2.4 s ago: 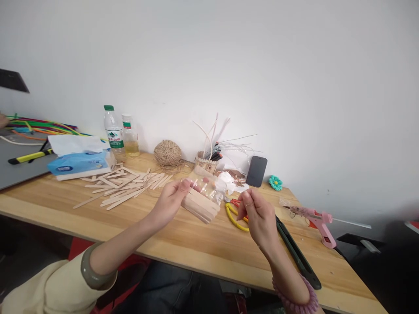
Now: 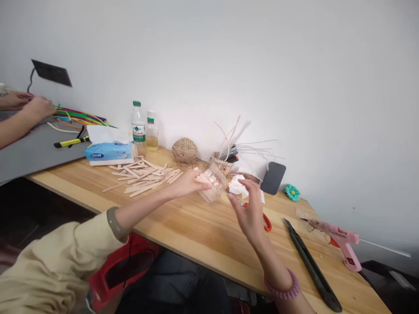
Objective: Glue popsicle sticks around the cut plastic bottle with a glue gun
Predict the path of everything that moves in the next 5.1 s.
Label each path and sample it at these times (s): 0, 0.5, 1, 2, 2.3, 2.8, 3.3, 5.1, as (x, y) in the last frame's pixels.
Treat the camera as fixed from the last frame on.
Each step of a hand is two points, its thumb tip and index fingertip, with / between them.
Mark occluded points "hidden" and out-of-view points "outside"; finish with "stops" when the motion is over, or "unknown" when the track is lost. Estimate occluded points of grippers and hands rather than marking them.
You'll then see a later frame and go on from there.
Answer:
cut clear plastic bottle with popsicle sticks: (212, 182) (212, 190) (212, 192) (210, 188) (213, 190) (216, 195) (214, 194) (204, 208)
left hand: (213, 189)/(211, 190) (209, 184)/(210, 188) (206, 186)/(207, 191) (206, 187)/(203, 195) (211, 191)/(206, 193) (216, 203)/(213, 200) (215, 210)/(211, 199) unknown
right hand: (228, 194)/(234, 181) (225, 202)/(225, 191) (225, 206)/(223, 199) (222, 207)/(223, 201) (238, 198)/(241, 199) (228, 206)/(237, 210) (229, 208)/(235, 208) (206, 210)/(206, 213)

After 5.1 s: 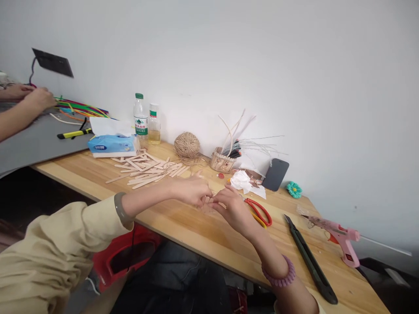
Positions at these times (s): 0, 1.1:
cut clear plastic bottle with popsicle sticks: (207, 201) (222, 185)
right hand: (209, 203)/(209, 206) (244, 193)/(244, 179)

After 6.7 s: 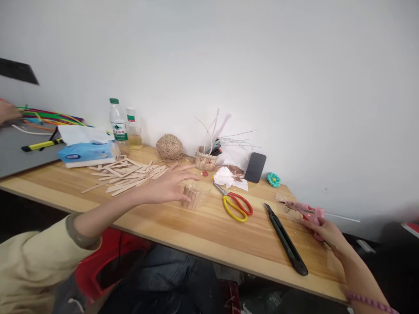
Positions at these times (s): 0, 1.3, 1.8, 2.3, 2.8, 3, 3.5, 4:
cut clear plastic bottle with popsicle sticks: (195, 194) (223, 222) (222, 225) (222, 223) (222, 218) (222, 214) (220, 208) (217, 198)
pink glue gun: (310, 215) (294, 241) (292, 241) (289, 245) (287, 248) (286, 249) (286, 251) (285, 254)
left hand: (190, 201)/(198, 181) (229, 216)/(227, 213) (228, 219)/(226, 215) (227, 217)/(226, 213) (226, 211)/(225, 207) (224, 207)/(224, 204) (220, 200)/(219, 197) (216, 193)/(217, 188)
right hand: (298, 218)/(311, 225) (274, 241)/(261, 222) (272, 242)/(261, 230) unknown

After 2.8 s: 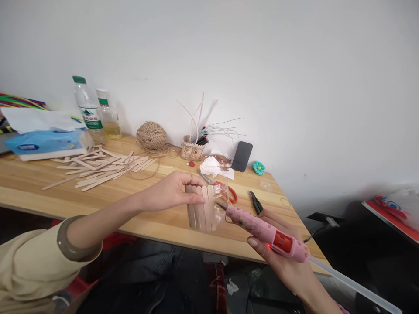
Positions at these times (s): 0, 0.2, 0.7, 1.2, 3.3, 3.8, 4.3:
cut clear plastic bottle with popsicle sticks: (206, 208) (206, 204) (204, 197) (201, 187) (183, 182) stops
pink glue gun: (266, 233) (265, 234) (264, 236) (263, 239) hidden (285, 198) (285, 198)
left hand: (207, 201)/(207, 197) (205, 197)/(206, 194) (201, 189)/(201, 186) (196, 182)/(199, 177) (142, 159)/(146, 155) (146, 165)/(146, 167) (144, 171)/(145, 174)

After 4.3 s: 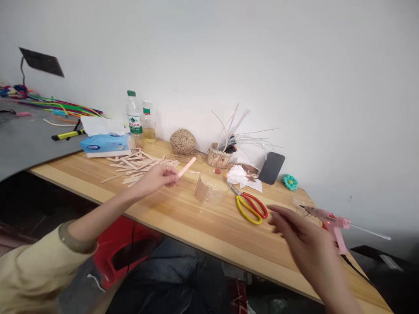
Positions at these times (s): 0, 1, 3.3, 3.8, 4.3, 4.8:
cut clear plastic bottle with popsicle sticks: (210, 189) (205, 192) (206, 193) (206, 194) (212, 182) (217, 183)
wooden popsicle stick: (187, 167) (208, 202) (208, 197) (209, 199) (212, 176) (215, 179)
left hand: (179, 177)/(178, 179) (199, 185)/(205, 190) (203, 188)/(206, 193) (203, 189)/(202, 193) (212, 184)/(206, 186) (215, 180)/(215, 179)
right hand: (272, 216)/(267, 210) (216, 197)/(212, 200) (215, 192)/(213, 192) (215, 191)/(217, 191) (226, 184)/(233, 171) (226, 188)/(234, 174)

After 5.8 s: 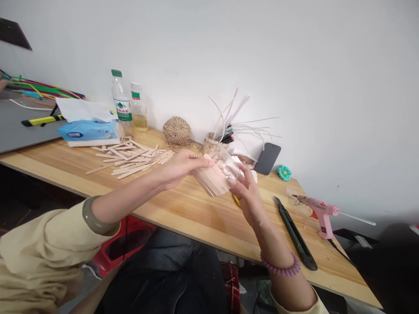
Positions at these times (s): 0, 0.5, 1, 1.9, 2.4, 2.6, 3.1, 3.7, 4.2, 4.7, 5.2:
cut clear plastic bottle with popsicle sticks: (215, 174) (204, 182) (201, 185) (201, 185) (199, 181) (202, 181) (202, 181) (201, 182) (201, 181) (203, 180) (204, 173)
left hand: (216, 164)/(213, 170) (204, 185)/(200, 187) (200, 184)/(201, 189) (200, 185)/(200, 187) (196, 195)/(195, 158) (202, 201)/(197, 164) (205, 195)/(196, 165) (206, 195)/(198, 166) (206, 195)/(197, 165) (206, 197)/(197, 166) (207, 188)/(197, 162)
right hand: (230, 178)/(234, 165) (218, 182)/(222, 169) (210, 179)/(209, 180) (209, 182)/(208, 178) (207, 189)/(208, 183) (205, 189)/(209, 189) (206, 187)/(210, 190) (203, 185)/(208, 188) (202, 185)/(209, 189) (227, 168)/(225, 168) (234, 175)/(231, 175)

